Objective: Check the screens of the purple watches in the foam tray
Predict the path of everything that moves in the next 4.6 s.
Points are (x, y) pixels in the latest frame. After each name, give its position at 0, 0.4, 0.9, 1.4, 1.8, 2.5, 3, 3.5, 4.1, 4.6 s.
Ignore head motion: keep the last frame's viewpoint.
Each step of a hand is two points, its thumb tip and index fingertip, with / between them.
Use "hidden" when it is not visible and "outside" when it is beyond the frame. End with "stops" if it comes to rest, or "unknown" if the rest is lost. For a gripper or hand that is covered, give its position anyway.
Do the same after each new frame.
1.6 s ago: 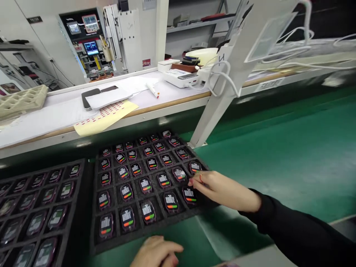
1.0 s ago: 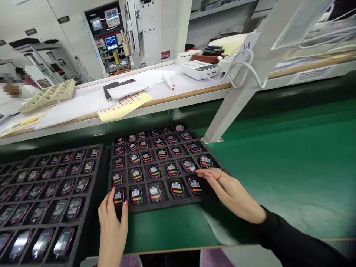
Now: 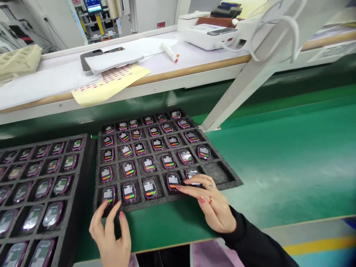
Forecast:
left hand: (120, 212)/(118, 203) (119, 215)/(121, 205) (107, 219)/(108, 209) (110, 218)/(108, 204) (110, 219)/(108, 204) (109, 219)/(107, 206) (110, 219)/(108, 204) (109, 219)/(105, 205) (109, 218)/(108, 204) (126, 220)/(131, 208)
right hand: (199, 195)/(179, 188) (185, 202)/(166, 195) (163, 210)/(144, 200) (138, 194)/(121, 186) (134, 183)/(120, 177) (121, 188)/(107, 182) (118, 181)/(106, 173) (106, 191)/(102, 182) (138, 174)/(128, 167) (163, 166)/(148, 161)

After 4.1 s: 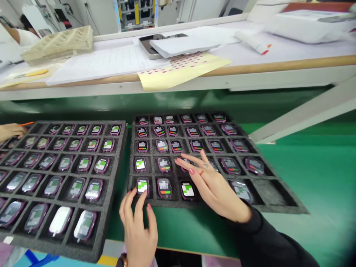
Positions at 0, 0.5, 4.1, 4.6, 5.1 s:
left hand: (144, 206)/(146, 192) (163, 213)/(171, 202) unknown
right hand: (190, 170)/(174, 160) (223, 168)/(204, 159) (285, 163)/(269, 153) (281, 162)/(267, 150) (245, 180)/(228, 163)

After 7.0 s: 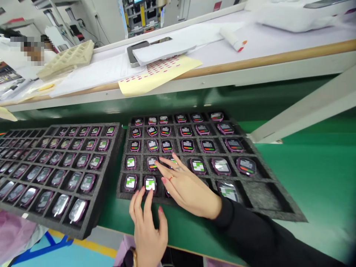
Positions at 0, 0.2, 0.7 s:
left hand: (154, 207)/(151, 191) (153, 208)/(154, 193) (160, 206)/(169, 199)
right hand: (164, 177)/(155, 164) (166, 176)/(157, 164) (215, 178)/(197, 164)

